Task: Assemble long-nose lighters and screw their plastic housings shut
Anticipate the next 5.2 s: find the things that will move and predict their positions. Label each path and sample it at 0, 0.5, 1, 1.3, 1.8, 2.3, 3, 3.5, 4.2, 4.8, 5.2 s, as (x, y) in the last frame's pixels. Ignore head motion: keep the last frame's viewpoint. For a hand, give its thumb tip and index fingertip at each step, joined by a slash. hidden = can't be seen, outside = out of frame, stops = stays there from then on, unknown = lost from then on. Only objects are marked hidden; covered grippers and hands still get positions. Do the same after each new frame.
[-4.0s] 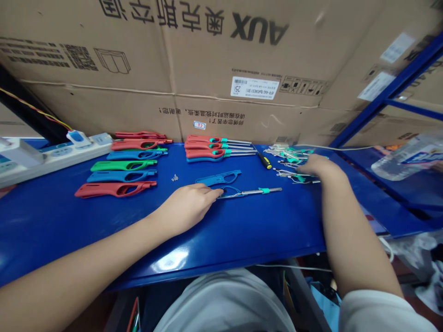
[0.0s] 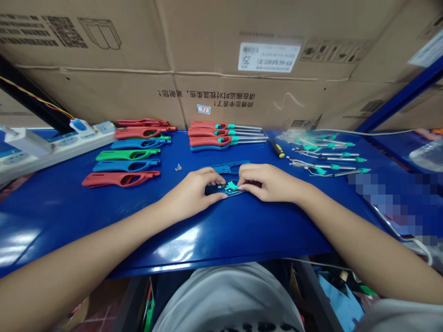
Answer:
left hand: (227, 195)/(226, 186) (227, 195)/(227, 186) (227, 196)/(229, 182) (229, 195)/(230, 185) (229, 192)/(228, 191) (230, 190)/(232, 186) (224, 187)/(229, 183) (223, 196)/(223, 190) (220, 196)/(223, 188) (224, 197)/(230, 187) (230, 190)/(231, 160)
right hand: (241, 187)/(243, 192) (242, 189)/(242, 194) (240, 192)/(239, 190) (237, 194)/(230, 178) (241, 196)/(229, 186) (240, 193)/(230, 185) (253, 185)/(247, 186) (253, 190)/(246, 190) (297, 134)/(292, 131) (304, 139)/(309, 138) (235, 173)/(237, 169)

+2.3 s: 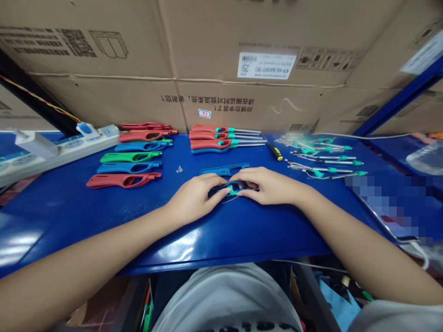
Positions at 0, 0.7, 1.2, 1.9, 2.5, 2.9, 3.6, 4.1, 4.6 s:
small white igniter with wire: hidden hidden hidden hidden hidden (235, 171) (230, 184) (220, 174) (223, 180)
left hand: (230, 191)/(231, 188) (224, 189)/(229, 185) (223, 197)/(223, 192) (220, 198)/(223, 190) (224, 199)/(230, 189) (229, 192)/(230, 163) (228, 191)/(238, 185) (222, 175)/(219, 184) (221, 177)/(223, 186)
right hand: (239, 194)/(229, 187) (251, 187)/(246, 188) (251, 192)/(245, 192) (295, 138)/(290, 135) (302, 143)/(307, 142) (235, 175)/(236, 172) (235, 185)/(232, 183) (238, 197)/(237, 198) (233, 182)/(237, 181)

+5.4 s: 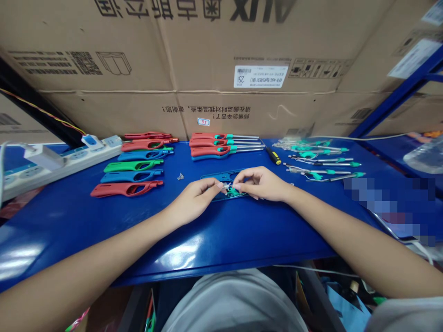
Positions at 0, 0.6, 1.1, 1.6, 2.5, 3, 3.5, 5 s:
small white igniter with wire: (226, 187) (227, 189) (227, 189) (227, 187) (227, 185) (227, 186) (226, 187) (222, 195)
left hand: (225, 184)/(226, 194) (227, 186)/(227, 196) (227, 187)/(228, 196) (228, 185)/(230, 193) (227, 183)/(229, 192) (229, 184)/(230, 193) (225, 188)/(226, 184) (216, 200)/(217, 198)
right hand: (233, 189)/(234, 189) (232, 190)/(231, 191) (231, 190)/(230, 191) (231, 184)/(232, 187) (229, 184)/(232, 187) (229, 186)/(233, 187) (230, 184)/(233, 187) (236, 200)/(225, 198)

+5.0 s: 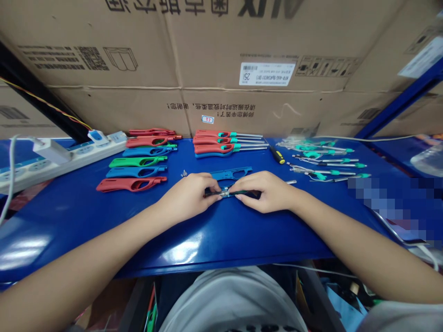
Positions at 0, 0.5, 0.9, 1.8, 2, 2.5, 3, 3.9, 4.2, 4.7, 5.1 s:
left hand: (219, 197)/(220, 196) (219, 196)/(221, 196) (220, 193)/(223, 194) (224, 199)/(222, 196) (224, 199)/(222, 196) (225, 199)/(222, 197) (224, 197)/(224, 197) (223, 196)/(225, 196) (221, 194)/(223, 195) (221, 194)/(223, 194) (218, 187)/(219, 186)
right hand: (239, 198)/(228, 196) (240, 201)/(227, 198) (240, 200)/(228, 198) (239, 198)/(231, 198) (238, 197)/(232, 199) (241, 200)/(233, 202) (238, 205)/(234, 204) (249, 172)/(250, 176) (251, 190)/(256, 189) (251, 188)/(251, 186) (249, 177)/(241, 177)

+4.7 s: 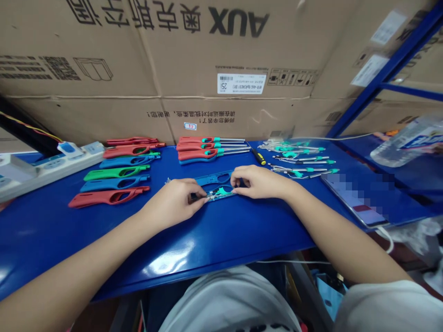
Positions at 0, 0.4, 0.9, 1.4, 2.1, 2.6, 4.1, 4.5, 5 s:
blue housing cover half: (210, 179) (212, 178) (214, 172) (220, 171) (224, 166) (216, 179) (214, 193) (213, 187) (213, 189)
left hand: (206, 199)/(208, 199) (202, 192)/(203, 191) (204, 186)/(208, 175) (208, 195)/(217, 185) (207, 199)/(218, 192) (205, 188)/(212, 174) (203, 200)/(205, 192) (203, 195)/(206, 187) (205, 197)/(207, 186)
right hand: (234, 190)/(235, 188) (233, 180)/(225, 181) (232, 168)/(233, 169) (234, 163)/(233, 162) (235, 159)/(235, 159) (227, 172)/(222, 171) (222, 199)/(216, 185) (230, 190)/(222, 183) (231, 193)/(225, 183)

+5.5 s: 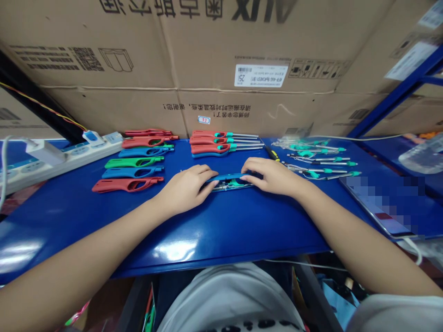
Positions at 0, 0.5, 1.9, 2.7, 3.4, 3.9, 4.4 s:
left hand: (216, 182)/(219, 176) (224, 194)/(235, 182) (226, 200)/(237, 191) (225, 196)/(238, 194) stops
right hand: (242, 178)/(242, 178) (244, 181)/(243, 179) (245, 185)/(244, 188) (243, 189)/(242, 190) stops

